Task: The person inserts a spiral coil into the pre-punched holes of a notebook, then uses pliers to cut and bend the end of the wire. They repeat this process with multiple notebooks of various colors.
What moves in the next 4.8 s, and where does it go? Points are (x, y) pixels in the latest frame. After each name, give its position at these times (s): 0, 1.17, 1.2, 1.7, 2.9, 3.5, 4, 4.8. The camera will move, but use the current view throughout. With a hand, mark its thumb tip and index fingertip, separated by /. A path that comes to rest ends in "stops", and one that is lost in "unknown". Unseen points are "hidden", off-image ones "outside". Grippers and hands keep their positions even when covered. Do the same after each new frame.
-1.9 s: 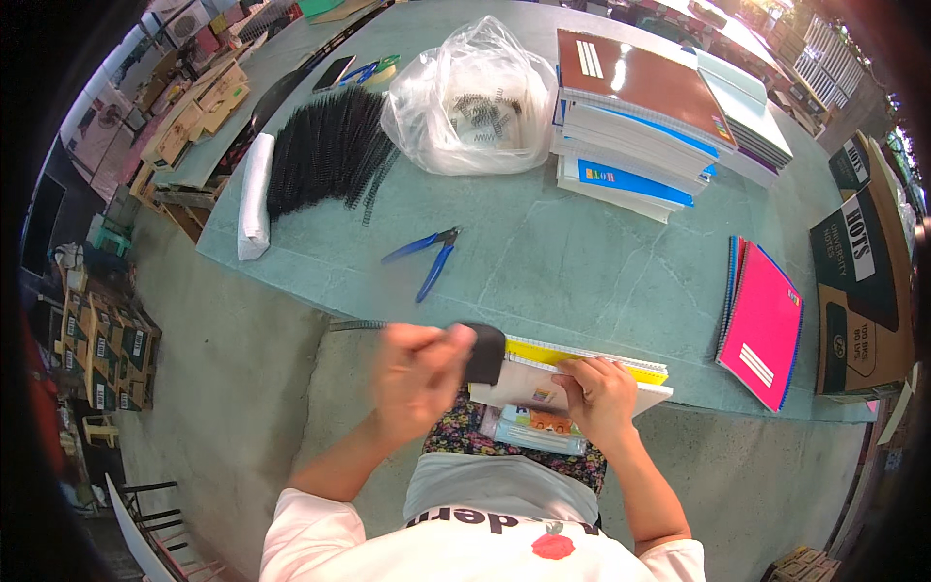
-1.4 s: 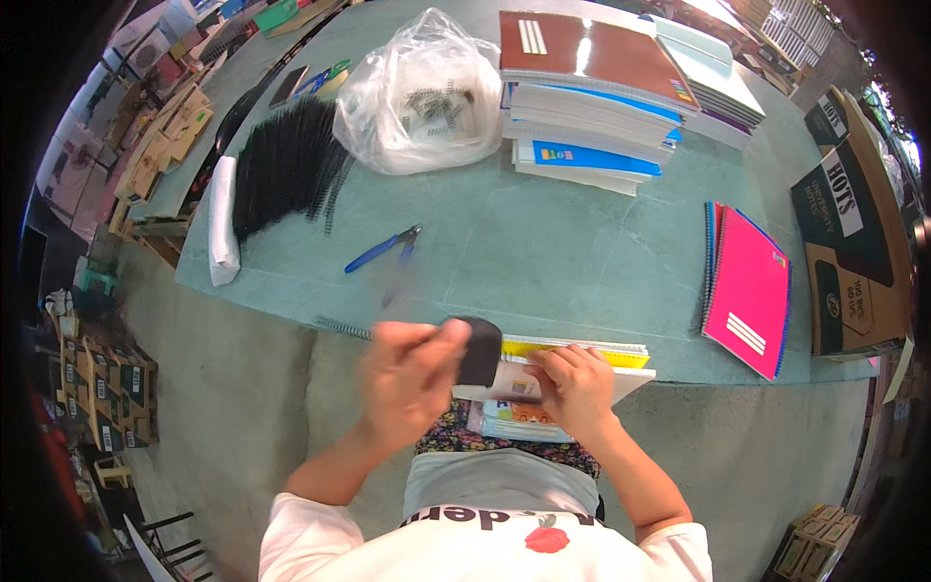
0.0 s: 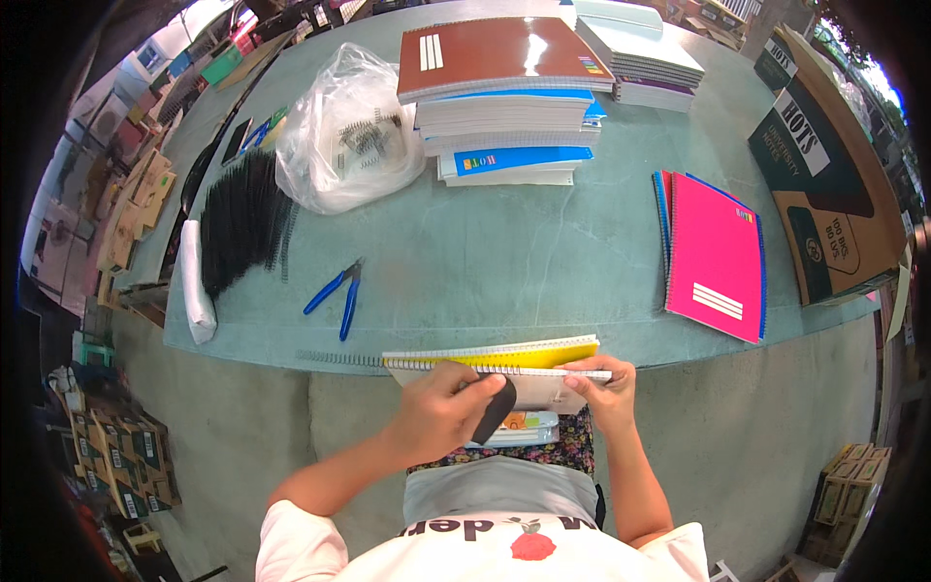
white notebook: (521, 393) (458, 386) (478, 382) (482, 386) (558, 401) (492, 397) (463, 396) (493, 396)
black rubber pad: (495, 407) (541, 404) (541, 421) (550, 419) (476, 281) stops
blue-handled pliers: (342, 291) (342, 291) (342, 291) (342, 291) (342, 291) (342, 291) (342, 291) (381, 397)
black spiral coil: (415, 364) (478, 362) (485, 365) (497, 364) (448, 384) (499, 377) (465, 379) (465, 377)
left hand: (471, 388)/(490, 369) (523, 394)/(541, 379) (524, 396)/(542, 381) (541, 397)/(559, 381) (543, 357)/(555, 340) (587, 397)/(599, 377) (570, 381)/(582, 347) (393, 415)/(402, 396)
right hand: (561, 381)/(564, 371) (568, 373)/(565, 373) (568, 371)/(566, 371) (581, 368)/(567, 366) (577, 376)/(571, 369) (576, 394)/(573, 384) (580, 385)/(576, 373) (406, 360)/(389, 345)

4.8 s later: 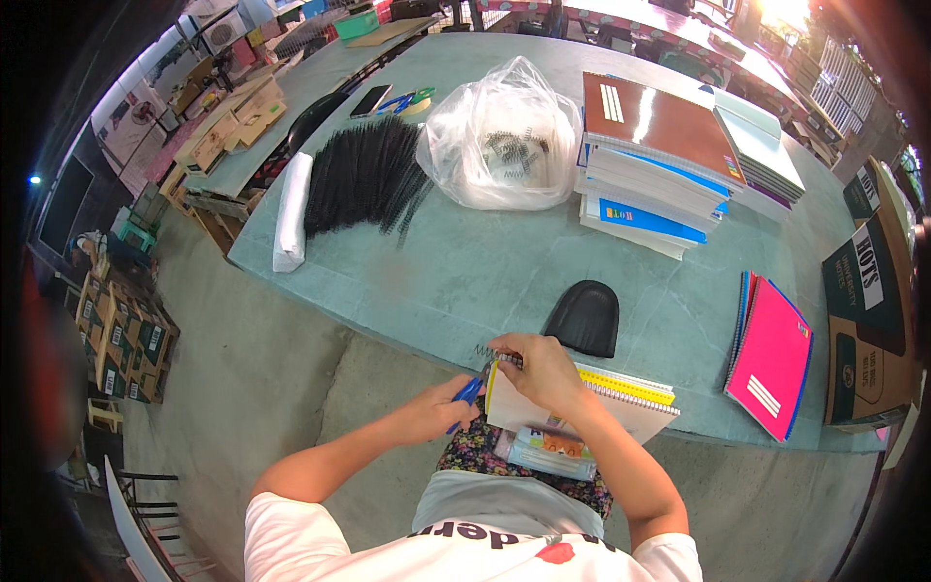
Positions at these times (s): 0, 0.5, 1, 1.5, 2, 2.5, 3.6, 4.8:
white notebook: (599, 415) (568, 420) (568, 421) (534, 419) (848, 359) (770, 361) (779, 358) (779, 358)
yellow notebook: (604, 384) (604, 384) (604, 384) (604, 384) (604, 384) (604, 384) (594, 408) (590, 409)
blue-handled pliers: (470, 390) (466, 385) (464, 396) (491, 133) (472, 277) stops
black spiral coil: (596, 390) (604, 391) (608, 392) (637, 431) (879, 372) (801, 389) stops
black spiral coil: hidden hidden hidden hidden hidden (402, 213) hidden (396, 430)
left hand: (474, 410)/(481, 395) (471, 407)/(475, 392) (473, 410)/(472, 399) (500, 165)/(497, 158) (449, 257)/(440, 238) (387, 233)/(382, 219) (475, 409)/(485, 366) (482, 375)/(480, 375)
right hand: (502, 364)/(491, 345) (506, 368)/(503, 358) (512, 369)/(516, 361) (539, 424)/(543, 407) (865, 383)/(874, 372) (786, 404)/(792, 397) (513, 382)/(517, 369) (496, 378)/(511, 369)

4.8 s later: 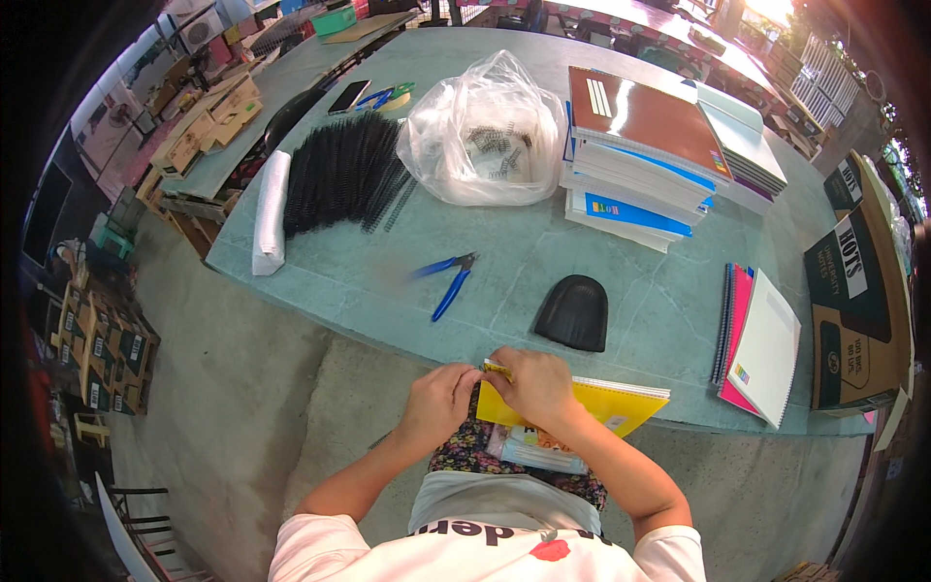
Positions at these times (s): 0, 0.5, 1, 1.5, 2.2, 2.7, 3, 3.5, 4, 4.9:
yellow notebook: (585, 406) (588, 407) (586, 408) (587, 406) (588, 404) (600, 406) (558, 401) (558, 400) (551, 400) (570, 403)
black rubber pad: (572, 313) (572, 313) (572, 313) (572, 313) (572, 313) (454, 325) (459, 362) (475, 366) (472, 361) (533, 398)
black spiral coil: (387, 436) (465, 364) (407, 423) (464, 370) (441, 359) (397, 346) (367, 337) (386, 322) (413, 331) (462, 348)
left hand: (472, 376)/(469, 376) (470, 372)/(466, 356) (466, 372)/(464, 390) (464, 379)/(463, 363) (501, 325)/(495, 298) (455, 310)/(446, 263) (464, 373)/(470, 348) (473, 374)/(483, 353) (459, 365)/(467, 340) (510, 383)/(527, 361)
right hand: (486, 377)/(500, 368) (494, 375)/(490, 361) (494, 382)/(491, 370) (495, 379)/(503, 373) (486, 372)/(494, 359) (502, 370)/(508, 354) (565, 399)/(576, 389) (568, 394)/(576, 389) (552, 397)/(563, 393) (574, 400)/(583, 396)

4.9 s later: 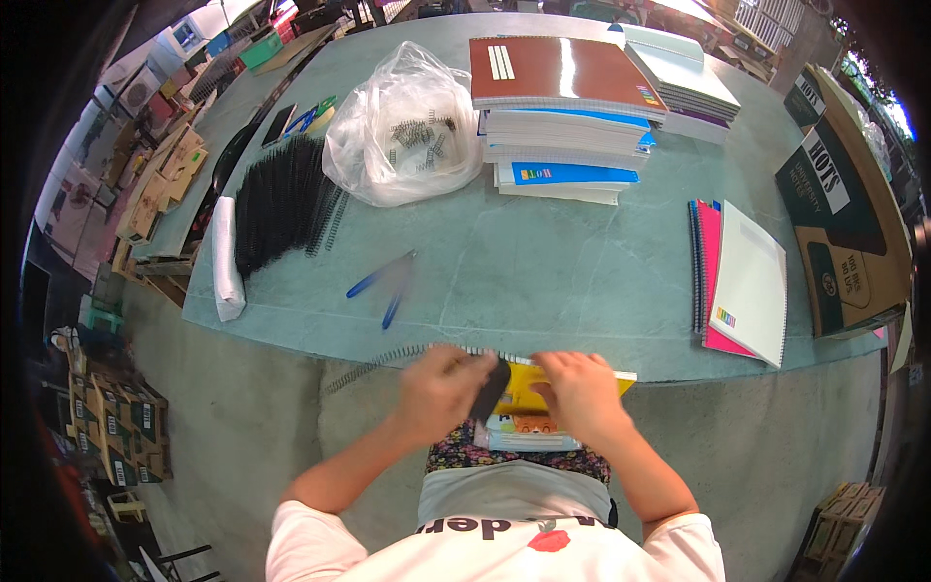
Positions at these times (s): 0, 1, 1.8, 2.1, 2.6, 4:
yellow notebook: (527, 388) (543, 392) (449, 374) (480, 383) (554, 400) (518, 385)
black rubber pad: (492, 388) (501, 354) (576, 381) (586, 424) (513, 281) (513, 281)
blue-handled pliers: (391, 282) (391, 282) (391, 282) (391, 282) (391, 282) (378, 320)
black spiral coil: (407, 352) (395, 340) (479, 354) (518, 361) (481, 359) (532, 355)
left hand: (467, 377)/(473, 354) (501, 367)/(509, 341) (560, 372)/(575, 350) (577, 390)/(597, 370) (576, 369)/(576, 353) (392, 343)/(389, 323)
right hand: (542, 380)/(550, 374) (596, 387)/(590, 374) (589, 388)/(584, 373) (588, 388)/(582, 374) (595, 376)/(592, 365) (457, 355)/(454, 337)

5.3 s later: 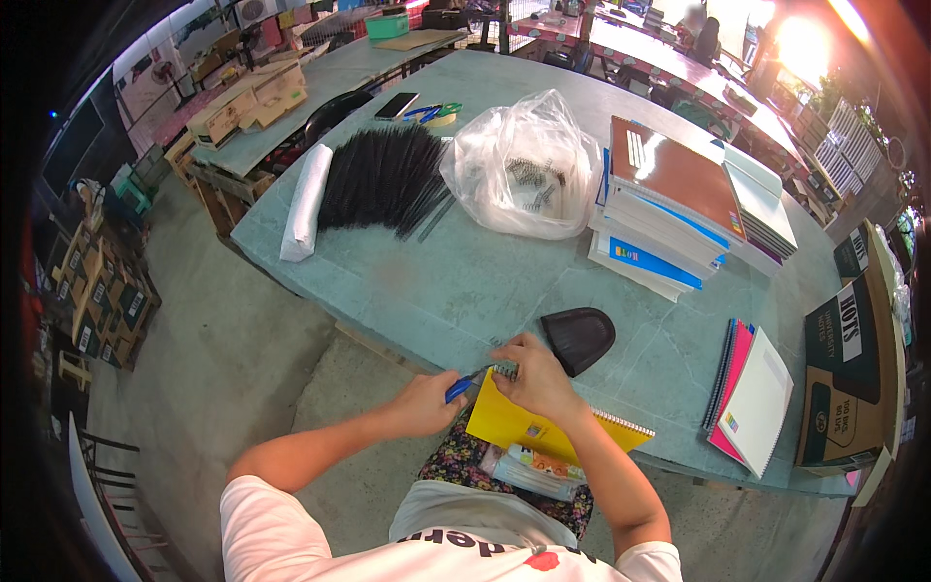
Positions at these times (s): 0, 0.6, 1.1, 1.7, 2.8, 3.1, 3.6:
yellow notebook: (545, 429) (537, 423) (565, 424) (780, 413) (765, 412) stops
blue-handled pliers: (461, 386) (455, 403) (455, 314) (468, 308) stops
black spiral coil: (589, 410) (551, 394) (579, 402) (744, 387) stops
bunch of notebooks with brown and orange covers: (673, 175) (673, 175) (673, 175) (673, 175) (640, 148) (584, 392) (560, 429)
left hand: (462, 402)/(459, 398) (469, 416)/(473, 411) (452, 333)/(447, 305) (453, 263)/(446, 249) (556, 229)/(547, 202) (525, 398)/(530, 355) (462, 291)/(459, 278)
right hand: (495, 378)/(493, 365) (505, 334)/(516, 310) (600, 434)/(606, 412) (754, 373)/(760, 369) (807, 136)/(772, 124) (628, 464)/(635, 442) (602, 488)/(605, 483)

